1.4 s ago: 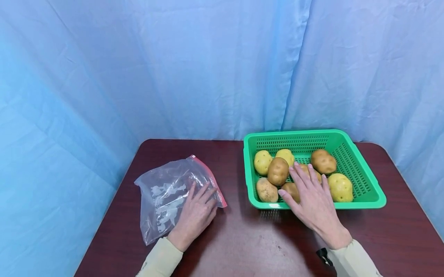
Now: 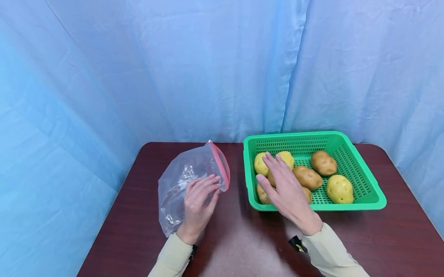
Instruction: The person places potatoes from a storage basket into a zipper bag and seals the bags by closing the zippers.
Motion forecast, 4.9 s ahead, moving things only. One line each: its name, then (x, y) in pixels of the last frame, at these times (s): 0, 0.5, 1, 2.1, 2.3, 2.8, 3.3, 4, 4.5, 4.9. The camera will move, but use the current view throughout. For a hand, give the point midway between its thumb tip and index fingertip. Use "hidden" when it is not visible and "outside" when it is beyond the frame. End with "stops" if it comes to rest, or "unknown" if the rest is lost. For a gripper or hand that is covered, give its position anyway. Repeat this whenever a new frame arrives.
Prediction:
clear zipper bag with red seal: (190, 185) (199, 184) (205, 184) (223, 169) (224, 171) (223, 174) (225, 177) (225, 182) (222, 189) (220, 190)
left hand: (224, 185) (232, 189) (238, 194) (225, 192) (220, 167) (234, 153) (227, 162) (225, 177) (232, 180) (232, 178)
right hand: (263, 167) (252, 157) (247, 156) (252, 155) (251, 155) (250, 159) (258, 166) (259, 178) (261, 182) (275, 171)

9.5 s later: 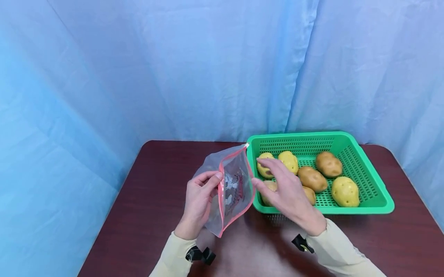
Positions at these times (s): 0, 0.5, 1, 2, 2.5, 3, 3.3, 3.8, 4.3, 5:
clear zipper bag with red seal: (222, 190) (229, 193) (231, 196) (229, 194) stops
left hand: (225, 174) (224, 175) (234, 180) (230, 179) stops
right hand: (255, 173) (264, 187) (278, 184) (329, 176) (321, 172) (317, 171) (315, 171) (315, 171) (313, 172) (318, 169)

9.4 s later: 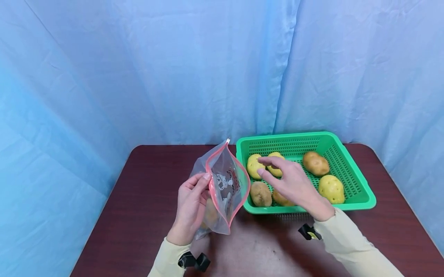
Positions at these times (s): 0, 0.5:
right hand: (261, 165) (274, 158)

